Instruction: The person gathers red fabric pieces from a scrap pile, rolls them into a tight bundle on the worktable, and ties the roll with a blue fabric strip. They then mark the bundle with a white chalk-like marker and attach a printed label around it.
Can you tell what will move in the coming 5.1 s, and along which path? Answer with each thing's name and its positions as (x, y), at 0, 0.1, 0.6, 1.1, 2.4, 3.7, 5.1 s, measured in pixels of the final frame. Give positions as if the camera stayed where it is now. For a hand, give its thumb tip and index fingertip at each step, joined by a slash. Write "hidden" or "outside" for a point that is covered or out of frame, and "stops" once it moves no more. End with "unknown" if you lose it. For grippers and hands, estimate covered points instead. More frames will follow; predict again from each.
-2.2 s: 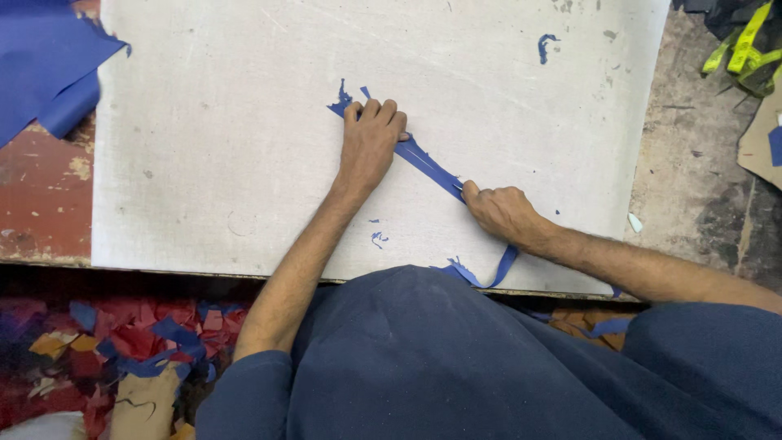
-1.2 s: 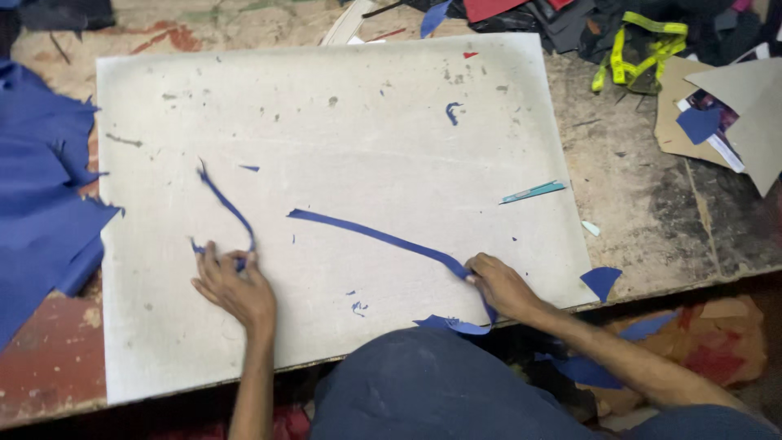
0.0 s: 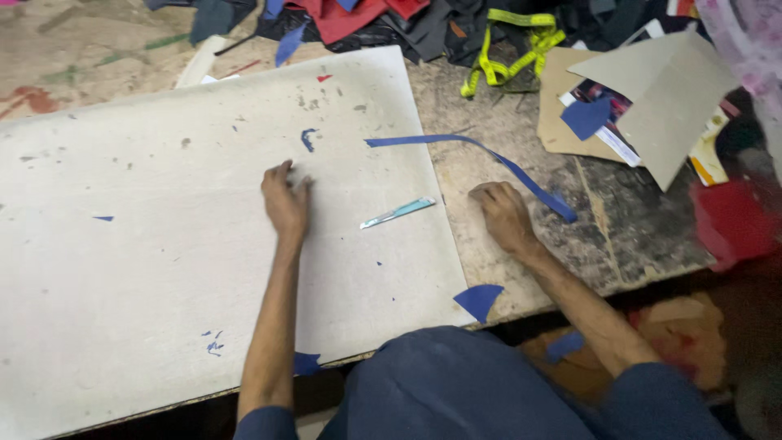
teal cutting knife: (398, 213) (398, 213) (436, 149) (465, 160) stops
small curled blue scrap: (308, 139) (307, 138) (391, 314) stops
bundle of red and blue fabric pieces: (360, 15) (360, 15) (360, 15) (360, 15) outside (216, 90) (264, 152)
left hand: (307, 179)/(293, 165) (310, 154)/(295, 142) (375, 269)/(383, 252) (395, 75)/(393, 62) outside (246, 135)/(151, 100) (303, 355)/(281, 341)
right hand: (479, 209)/(463, 200) (453, 204)/(438, 192) (443, 147)/(435, 128) outside outside (284, 144)/(262, 125) (301, 61)/(308, 55)

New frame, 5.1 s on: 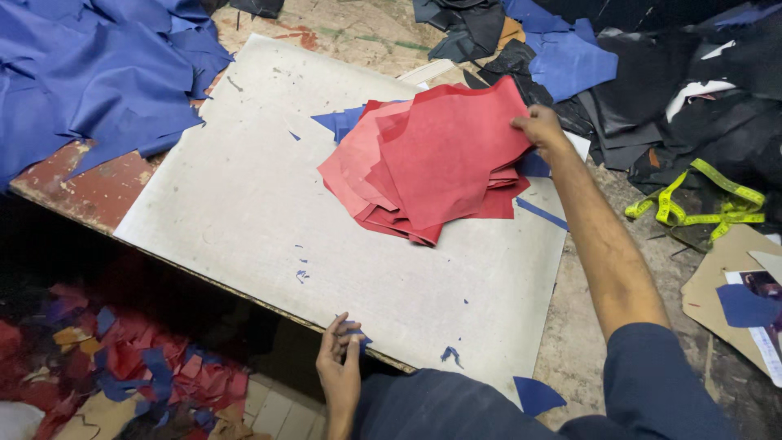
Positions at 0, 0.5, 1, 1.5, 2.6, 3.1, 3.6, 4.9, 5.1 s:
folded red fabric panels: (458, 147) (311, 183) (295, 250) (246, 183) (268, 208) (219, 218) (222, 229) stops
long pink-red fabric panels: hidden hidden (449, 141) (479, 141) (439, 89) (302, 179) (289, 180) (273, 130) (254, 149)
left hand: (356, 336)/(347, 313) (236, 253)/(249, 232) (266, 285)/(262, 273) (240, 196)/(244, 183) (238, 252)/(236, 243) (223, 247)/(223, 235) (240, 225)/(236, 214) (198, 63)/(203, 45) (189, 105)/(198, 87)
right hand: (503, 115)/(511, 113) (282, 240)/(265, 203) (407, 180)/(425, 159) (441, 164)/(448, 154) (451, 32)/(462, 14) (301, 249)/(307, 240) (257, 282)/(256, 279) (378, 91)/(354, 95) (342, 92)/(342, 86)

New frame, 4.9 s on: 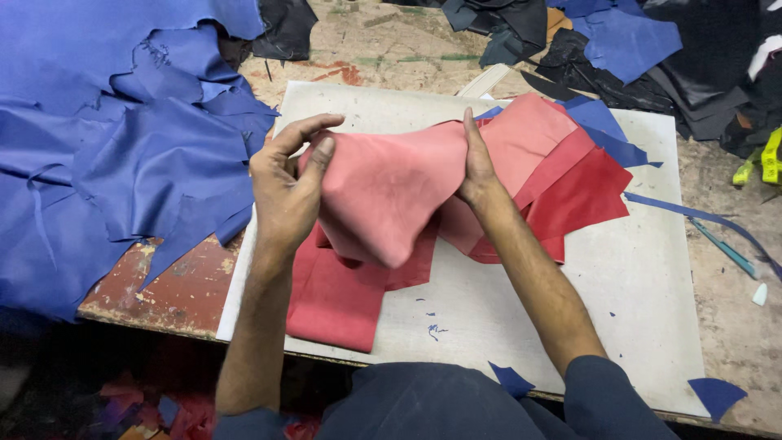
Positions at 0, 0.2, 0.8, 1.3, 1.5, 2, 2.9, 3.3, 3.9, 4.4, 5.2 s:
folded red fabric panels: (342, 293) (342, 293) (342, 293) (342, 293) (342, 293) (342, 293) (342, 293) (342, 293) (342, 293) (356, 294) (408, 248)
long pink-red fabric panels: (391, 189) (363, 212) (400, 154) (686, 218) (721, 285) (590, 326) (584, 318) (582, 318) (610, 321) stops
dark red fabric panel: (414, 217) (414, 217) (414, 217) (414, 217) (414, 217) (414, 217) (414, 217) (414, 217) (414, 217) (326, 243) (345, 266)
left hand: (330, 144)/(334, 123) (299, 185)/(301, 163) (359, 269)/(355, 247) (499, 234)/(492, 203) (506, 264)/(486, 219) (432, 320)/(400, 292) (415, 360)/(402, 332) (423, 329)/(413, 315) (358, 327)/(331, 317) (324, 286)/(291, 282) (339, 284)/(305, 265)
right hand: (463, 118)/(431, 126) (420, 126)/(414, 119) (454, 95)/(453, 71) unknown

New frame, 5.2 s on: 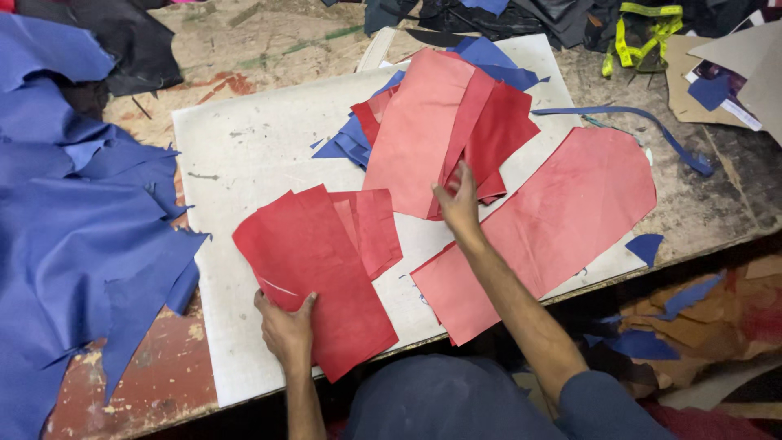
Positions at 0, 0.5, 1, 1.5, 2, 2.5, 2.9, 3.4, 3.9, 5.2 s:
bundle of red and blue fabric pieces: (440, 132) (440, 132) (440, 132) (435, 128) (435, 130) (438, 123) (428, 116) (432, 126) (432, 113) (491, 268)
folded red fabric panels: (367, 232) (288, 126) (418, 149) (420, 133) (426, 138) (426, 138) (420, 132) (419, 138) (418, 126) hidden
dark red fabric panel: (318, 275) (308, 113) hidden hidden hidden hidden hidden hidden hidden hidden
left hand: (315, 294)/(272, 291) (336, 137)/(319, 127) (433, 133)/(416, 88) (432, 119)/(420, 83) (433, 121)/(420, 86) (432, 119)/(421, 86) (426, 110)/(414, 84) (431, 109)/(409, 78) (429, 102)/(407, 78) (432, 286)/(423, 272)
right hand: (433, 187)/(460, 163) (512, 172)/(514, 169) (460, 158)/(469, 159) (429, 148)/(471, 148) (442, 158)/(485, 161) (445, 150)/(467, 154) (428, 116)/(431, 124) (428, 135)/(468, 147) (436, 113)/(426, 120) (472, 287)/(482, 241)

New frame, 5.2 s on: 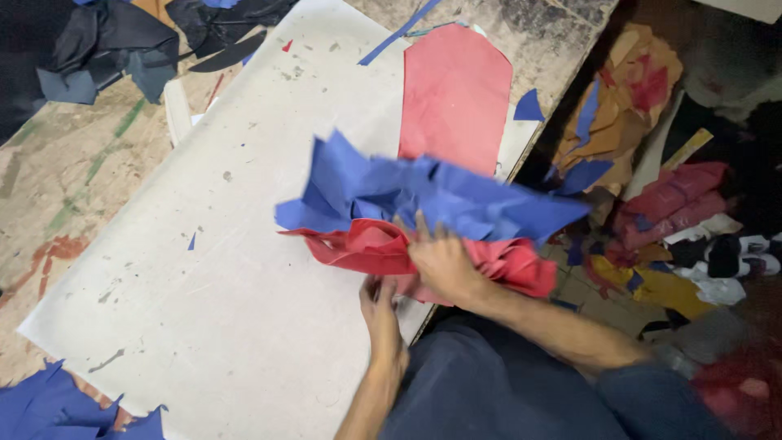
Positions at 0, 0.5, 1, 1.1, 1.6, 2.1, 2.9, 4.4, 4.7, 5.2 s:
bundle of red and blue fabric pieces: (422, 226) (410, 237) (408, 228) (415, 221) (433, 192) (431, 178) (438, 159) (456, 67) (476, 69) (580, 66)
long pink-red fabric panels: (452, 104) (452, 104) (452, 104) (452, 104) (452, 104) (459, 82) (461, 79) (453, 40) (482, 44) (582, 66)
left hand: (390, 275)/(377, 266) (406, 277)/(396, 262) (421, 290)/(423, 246) (416, 253)/(436, 217) (411, 216)/(425, 180) (411, 198)/(435, 141) (407, 165)/(423, 142) (460, 68)/(432, 73) (491, 39)/(448, 44) (473, 22)/(466, 18)
right hand: (421, 251)/(398, 209) (413, 294)/(414, 230) (427, 265)/(426, 245) (433, 248)/(425, 222) (433, 223)/(436, 170) (428, 201)/(438, 157) (427, 189)/(443, 116) (471, 68)/(449, 37) (506, 61)/(480, 37) (593, 97)/(581, 74)

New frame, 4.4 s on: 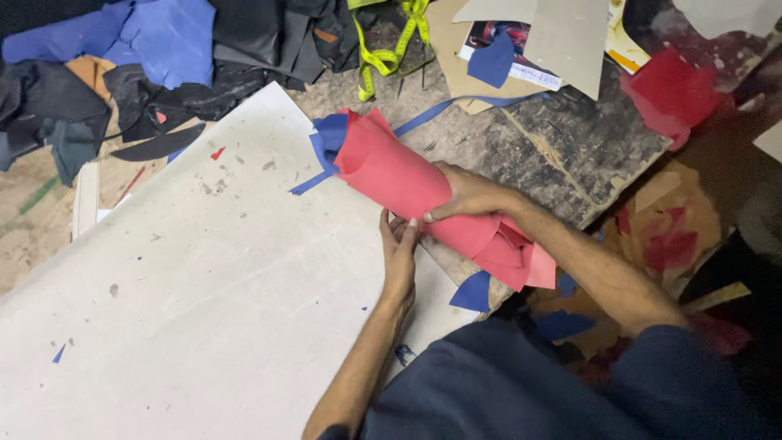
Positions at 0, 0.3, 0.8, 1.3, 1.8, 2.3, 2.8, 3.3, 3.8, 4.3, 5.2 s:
long blue fabric strip: (428, 114) (428, 114) (428, 114) (415, 127) (274, 331) outside outside outside outside outside outside
bundle of red and blue fabric pieces: (428, 196) (440, 217) (579, 223) (606, 246) (524, 285) (317, 322) (327, 304) (297, 340) (302, 372) (291, 380) (291, 380)
long pink-red fabric panels: (415, 186) (437, 213) (574, 235) (598, 255) (521, 297) (314, 326) (327, 304) (277, 339) (304, 378) (289, 398) (289, 398)
left hand: (413, 221)/(392, 203) (442, 220)/(407, 190) (449, 166)/(444, 155) (379, 147)/(362, 134) (305, 274)/(306, 269) (303, 388)/(301, 370) (269, 410)/(270, 403) (270, 379)/(276, 392) (302, 378)/(306, 400) (262, 360)/(293, 378) (255, 334)/(254, 342)
right hand: (429, 221)/(424, 166) (457, 244)/(451, 186) (570, 283)/(573, 239) (605, 291)/(605, 256) (522, 345)/(523, 275) (319, 383)/(304, 298) (346, 248)/(340, 232) (299, 325)/(300, 337) (335, 390)/(328, 380) (310, 360)/(315, 381) (328, 385)/(328, 389)

